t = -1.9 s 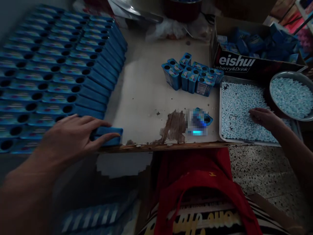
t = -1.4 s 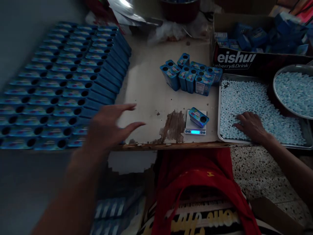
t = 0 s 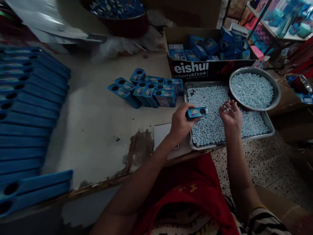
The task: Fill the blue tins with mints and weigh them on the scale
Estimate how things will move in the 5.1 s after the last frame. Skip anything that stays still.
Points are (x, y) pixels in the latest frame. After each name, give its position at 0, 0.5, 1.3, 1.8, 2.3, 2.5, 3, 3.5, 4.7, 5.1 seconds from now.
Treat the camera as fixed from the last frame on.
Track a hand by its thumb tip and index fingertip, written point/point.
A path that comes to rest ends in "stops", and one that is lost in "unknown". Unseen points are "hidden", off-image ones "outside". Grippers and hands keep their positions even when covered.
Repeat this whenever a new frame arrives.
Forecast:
blue mint tin: (197, 113) (160, 130) stops
left hand: (200, 119)/(196, 110) (168, 134)/(161, 125) (108, 159)/(103, 147) (111, 162)/(107, 149) (115, 164)/(113, 150) (115, 163)/(115, 148) (121, 160)/(123, 143) (133, 152)/(133, 139) (141, 145)/(140, 133) (138, 145)/(139, 135)
right hand: (231, 97)/(231, 102) (211, 111)/(216, 113) (161, 128)/(168, 122) (167, 126)/(167, 125) (171, 124)/(166, 129) (173, 124)/(166, 129) (174, 122)/(170, 123) (212, 130)/(209, 123) (172, 124)/(170, 126) (162, 128)/(160, 127)

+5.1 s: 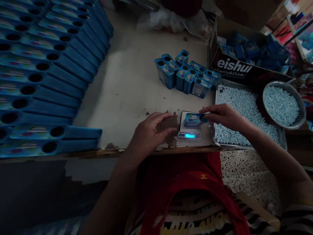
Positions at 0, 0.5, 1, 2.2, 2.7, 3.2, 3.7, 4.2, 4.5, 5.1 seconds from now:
blue mint tin: (195, 119) (195, 119) (195, 119) (76, 107) (75, 122) (62, 119) stops
blue mint tin: (201, 88) (201, 88) (201, 88) (197, 87) (197, 105) (195, 121) stops
left hand: (176, 126)/(174, 116) (176, 135)/(175, 130) (170, 136)/(168, 130) (85, 107)/(99, 94) (94, 121)/(92, 108) (144, 132)/(146, 126) (158, 135)/(160, 128) (174, 131)/(168, 110) (181, 132)/(174, 114) (168, 130)/(162, 116)
right hand: (204, 117)/(198, 116) (222, 113)/(220, 112) (209, 109)/(206, 111) (199, 85)/(200, 86) (194, 104)/(207, 109) (212, 127)/(206, 115) (223, 128)/(220, 125) (250, 108)/(247, 115) (237, 111)/(235, 112) (226, 103)/(224, 105)

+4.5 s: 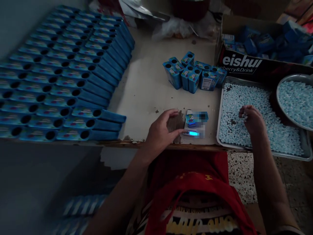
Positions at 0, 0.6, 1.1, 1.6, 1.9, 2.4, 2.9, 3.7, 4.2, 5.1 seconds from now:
blue mint tin: (197, 118) (197, 118) (197, 118) (197, 118) (197, 118) (196, 120) (112, 92) (106, 106) stops
blue mint tin: (194, 80) (194, 80) (194, 80) (194, 80) (195, 76) (199, 93) (194, 118) (195, 117) (195, 117) (237, 117)
left hand: (183, 129)/(177, 111) (172, 127)/(167, 113) (159, 129)/(156, 118) (158, 128)/(156, 118) (158, 126)/(157, 118) (193, 126)/(193, 110) (116, 88)/(107, 81) (140, 109)/(141, 101) (176, 122)/(176, 107) (237, 123)/(236, 113)
right hand: (243, 109)/(242, 110) (229, 100)/(229, 102) (209, 116)/(201, 120) (207, 100)/(203, 104) (204, 76)/(200, 73) (202, 90)/(208, 91) (199, 122)/(203, 123) (246, 113)/(248, 115) (248, 108)/(250, 107) (277, 102)/(271, 106)

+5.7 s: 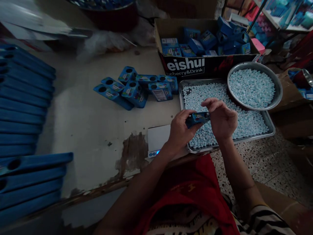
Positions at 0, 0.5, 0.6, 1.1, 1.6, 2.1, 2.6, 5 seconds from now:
blue mint tin: (198, 119) (187, 116) (187, 118) (195, 119) (160, 129) (150, 138) (150, 138) (26, 156)
blue mint tin: (161, 91) (161, 91) (161, 91) (161, 91) (161, 91) (161, 91) (161, 91) (153, 110)
left hand: (202, 123)/(198, 114) (189, 121)/(185, 112) (191, 123)/(186, 114) (200, 123)/(195, 115) (163, 135)/(157, 125) (126, 147)/(118, 132) (93, 161)/(70, 149) (40, 148)/(32, 143)
right hand: (227, 104)/(210, 112) (201, 123)/(203, 119) (201, 118)/(204, 120) (224, 84)/(219, 100) (218, 106)/(219, 108) (199, 111)/(201, 110) (173, 117)/(179, 115) (165, 110)/(162, 112)

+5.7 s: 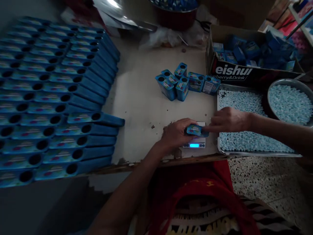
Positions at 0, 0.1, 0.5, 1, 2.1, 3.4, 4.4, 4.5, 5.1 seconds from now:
blue mint tin: (196, 131) (198, 130) (199, 130) (199, 130) (223, 126) (236, 124) (194, 128) stops
left hand: (199, 137)/(199, 126) (199, 136)/(198, 126) (184, 136)/(176, 115) (159, 132)/(154, 129) (223, 131)/(222, 121) (236, 128)/(235, 120) (198, 135)/(190, 119) (195, 136)/(186, 117) (166, 131)/(157, 121)
right hand: (211, 125)/(208, 129) (219, 113)/(216, 115) (238, 105)/(239, 112) (231, 110)/(234, 114) (268, 101)/(261, 111) (291, 117)/(271, 116) (233, 130)/(234, 130) (238, 126)/(239, 127) (243, 122)/(245, 122)

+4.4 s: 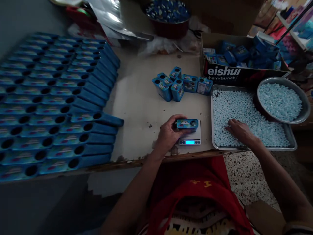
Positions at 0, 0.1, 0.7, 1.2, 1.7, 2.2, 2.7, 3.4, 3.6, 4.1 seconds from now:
blue mint tin: (187, 125) (188, 125) (187, 125) (187, 125) (187, 125) (191, 123) (232, 115) (186, 126) stops
left hand: (191, 131)/(184, 117) (188, 132)/(180, 115) (160, 127)/(151, 118) (164, 128)/(156, 118) (180, 132)/(171, 115) (190, 127)/(188, 118) (225, 111)/(231, 110) (186, 131)/(179, 121) (181, 136)/(173, 117) (150, 132)/(142, 122)
right hand: (227, 127)/(228, 127) (232, 122)/(233, 123) (235, 118)/(237, 118) (197, 115)/(203, 116) (200, 114)/(204, 113) (216, 119)/(218, 116) (232, 113)/(231, 112) (218, 114)/(217, 114) (209, 113)/(210, 115) (232, 113)/(232, 109)

